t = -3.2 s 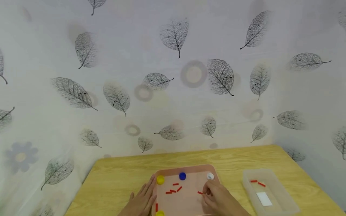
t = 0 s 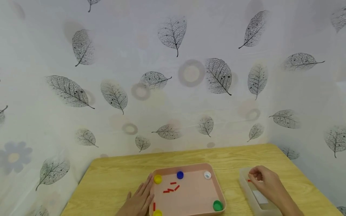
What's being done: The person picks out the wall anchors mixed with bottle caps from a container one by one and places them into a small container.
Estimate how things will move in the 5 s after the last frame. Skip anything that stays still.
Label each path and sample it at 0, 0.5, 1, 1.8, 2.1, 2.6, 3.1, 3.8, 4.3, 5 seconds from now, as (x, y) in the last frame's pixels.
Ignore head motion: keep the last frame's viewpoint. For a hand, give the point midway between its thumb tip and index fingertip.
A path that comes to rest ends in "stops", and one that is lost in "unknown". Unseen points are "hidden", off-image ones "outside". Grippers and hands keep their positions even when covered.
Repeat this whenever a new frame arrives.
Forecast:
red wall anchor: (177, 188) (177, 188) (177, 188) (177, 188) (177, 188) (177, 188) (177, 188) (177, 188) (177, 190) (185, 189)
right hand: (249, 175) (235, 177) (223, 179) (198, 184) (191, 186) (182, 187) (179, 188) (179, 189) (180, 190) (189, 191)

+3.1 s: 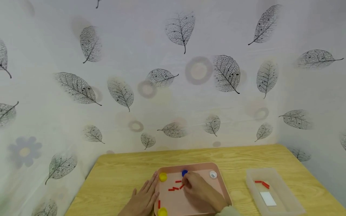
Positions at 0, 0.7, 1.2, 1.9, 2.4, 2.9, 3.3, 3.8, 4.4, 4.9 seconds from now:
red wall anchor: (182, 187) (182, 187) (182, 188) (190, 188) (198, 188) (204, 186) (212, 182) (225, 177) (242, 172) (252, 173)
right hand: (184, 186) (184, 187) (185, 188) (194, 190) (202, 190) (208, 189) (216, 185) (228, 181) (246, 177) (255, 178)

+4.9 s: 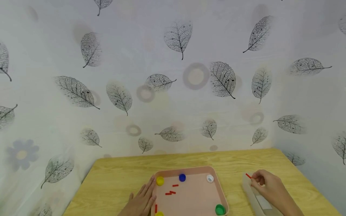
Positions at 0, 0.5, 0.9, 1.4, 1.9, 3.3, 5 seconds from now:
red wall anchor: (248, 176) (254, 178) (255, 178) hidden hidden hidden hidden
right hand: (251, 181) (258, 183) (259, 183) (259, 183) (251, 180) (214, 189) (179, 193)

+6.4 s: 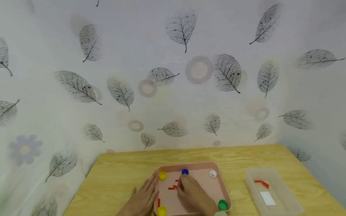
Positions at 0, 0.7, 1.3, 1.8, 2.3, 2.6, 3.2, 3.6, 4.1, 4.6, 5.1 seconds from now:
red wall anchor: (176, 187) (183, 186) (192, 188) (200, 185) (215, 177) (229, 173) (245, 170) (253, 172) (256, 173) hidden hidden
left hand: (159, 184) (159, 184) (159, 184) (161, 196) unknown
right hand: (177, 188) (186, 188) (195, 191) (204, 188) (218, 180) (232, 176) (248, 174) (256, 175) (259, 176) (257, 178) (249, 176)

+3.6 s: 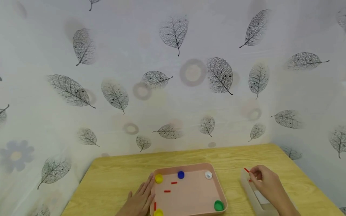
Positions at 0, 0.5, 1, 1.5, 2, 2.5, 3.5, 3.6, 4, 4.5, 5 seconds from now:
right hand: (250, 174) (252, 175) (250, 176) (243, 175) (232, 175) (217, 180) (191, 185) (189, 185) (181, 184) (176, 184) (176, 185)

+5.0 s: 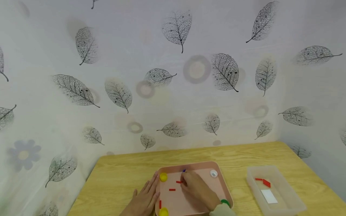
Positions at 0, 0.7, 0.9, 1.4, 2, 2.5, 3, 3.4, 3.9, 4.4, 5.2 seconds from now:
red wall anchor: (179, 182) (179, 185) (180, 185) (184, 187) (191, 189) (200, 184) (214, 176) (226, 171) (240, 167) (251, 167) (256, 171)
right hand: (181, 184) (181, 185) (182, 186) (187, 188) (195, 191) (204, 187) (217, 180) (228, 175) (243, 172) (254, 172) (260, 176)

